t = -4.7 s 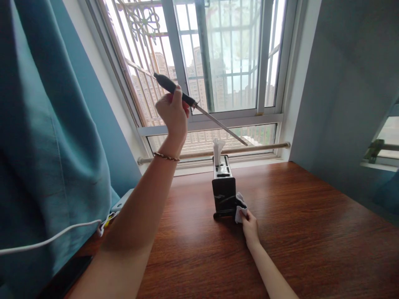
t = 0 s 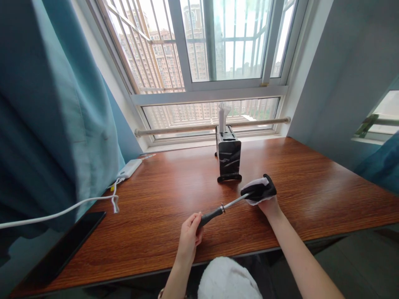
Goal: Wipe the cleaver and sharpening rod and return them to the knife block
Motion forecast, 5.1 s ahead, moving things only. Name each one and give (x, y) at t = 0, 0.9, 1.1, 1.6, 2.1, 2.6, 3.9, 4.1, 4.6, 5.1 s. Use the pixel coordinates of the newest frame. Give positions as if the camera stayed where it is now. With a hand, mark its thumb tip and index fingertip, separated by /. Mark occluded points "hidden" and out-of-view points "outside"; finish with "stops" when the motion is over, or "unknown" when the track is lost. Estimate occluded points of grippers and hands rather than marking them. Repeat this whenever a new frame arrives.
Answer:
black and white cloth: hidden (262, 190) (262, 190) (259, 184) (250, 188) (240, 202) (237, 208) (236, 209) stops
left hand: (202, 214)/(203, 221) (201, 213)/(204, 224) (204, 215)/(206, 217) (200, 213)/(203, 221) (203, 216)/(204, 215) (207, 217)/(209, 225) (212, 221)/(213, 229) (218, 228)/(213, 224) (214, 222)/(215, 234) (213, 220)/(215, 231)

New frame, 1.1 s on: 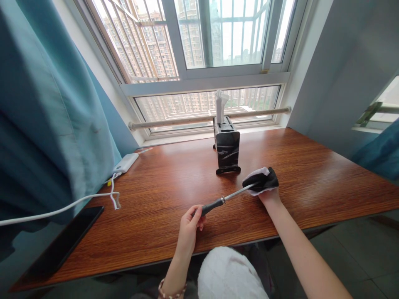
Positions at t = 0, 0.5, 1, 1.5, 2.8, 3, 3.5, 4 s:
black and white cloth: (261, 181) (257, 176) (248, 180) (238, 194) (235, 200) (234, 201) stops
left hand: (202, 208)/(204, 209) (197, 206)/(201, 213) (201, 208)/(202, 207) (204, 209)/(207, 216) (209, 213)/(211, 221) (216, 219)/(212, 216) (212, 214)/(213, 226) (211, 212)/(213, 222)
right hand: (270, 169)/(265, 174) (267, 168)/(259, 164) (255, 173)/(252, 170) (243, 186)/(240, 182) (237, 195)/(233, 189) (235, 197)/(231, 191) (234, 199)/(230, 194) (234, 201)/(230, 193)

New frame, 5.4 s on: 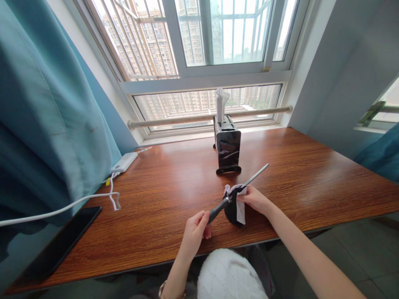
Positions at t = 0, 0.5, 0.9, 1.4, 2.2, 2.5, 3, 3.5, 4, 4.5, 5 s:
left hand: (210, 213)/(210, 225) (213, 215)/(211, 215) (214, 216)/(210, 211) (212, 214)/(214, 224) (216, 217)/(211, 213) (212, 213)/(215, 215) (214, 215)/(211, 209) (210, 213)/(212, 227) (212, 213)/(213, 224) stops

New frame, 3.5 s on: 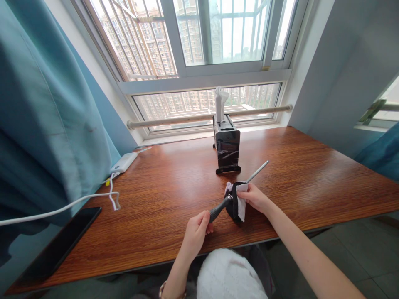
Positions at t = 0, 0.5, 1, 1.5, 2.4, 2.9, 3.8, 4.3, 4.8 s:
left hand: (209, 213)/(212, 228) (212, 213)/(213, 224) (213, 214)/(213, 223) (213, 215)/(214, 223) (214, 216)/(215, 223) (208, 213)/(214, 230) (207, 213)/(212, 235) (206, 212)/(211, 236) (207, 211)/(209, 222)

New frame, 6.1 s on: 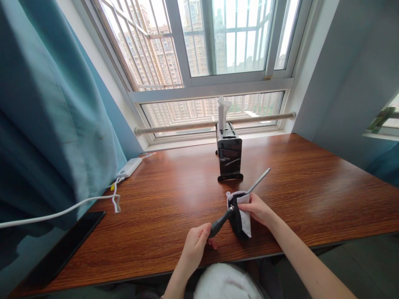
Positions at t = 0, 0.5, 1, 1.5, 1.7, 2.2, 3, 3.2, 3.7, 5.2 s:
left hand: (210, 225)/(215, 243) (215, 227)/(213, 234) (218, 231)/(211, 231) (213, 226)/(214, 236) (212, 225)/(215, 237) (212, 225)/(215, 236) (212, 225)/(215, 236) (213, 225)/(215, 235) (213, 224)/(214, 234) (211, 223)/(206, 220)
right hand: (237, 208)/(233, 201) (237, 208)/(233, 199) (236, 208)/(232, 199) (236, 208)/(232, 201) (236, 208)/(232, 201) (237, 208)/(233, 201) (236, 207)/(233, 201) (237, 208)/(233, 201) (236, 208)/(233, 201) (241, 197)/(238, 192)

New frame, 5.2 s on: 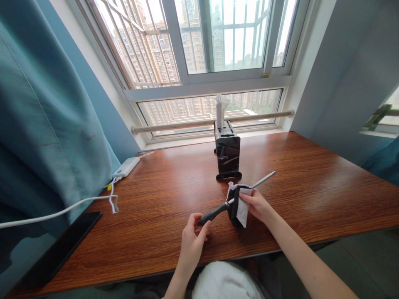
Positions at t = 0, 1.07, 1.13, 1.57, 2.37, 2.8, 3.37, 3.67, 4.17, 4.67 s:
sharpening rod with dark handle: (227, 204) (211, 206) (212, 206) (210, 206) (208, 206) (207, 207) (208, 207) (209, 207) (212, 211) (215, 204)
black and white cloth: (239, 205) (248, 192) (249, 192) (249, 191) (251, 189) (252, 189) (252, 189) (254, 188) (254, 188) (247, 196)
left hand: (209, 222)/(205, 219) (183, 218)/(187, 221) (183, 218)/(187, 222) (182, 218)/(187, 221) (179, 219)/(182, 221) (179, 219)/(181, 220) (180, 219)/(182, 220) (180, 218)/(186, 222) (184, 218)/(191, 232) (194, 218)/(193, 217)
right hand: (239, 195)/(236, 191) (254, 181)/(249, 179) (255, 181)/(248, 179) unknown

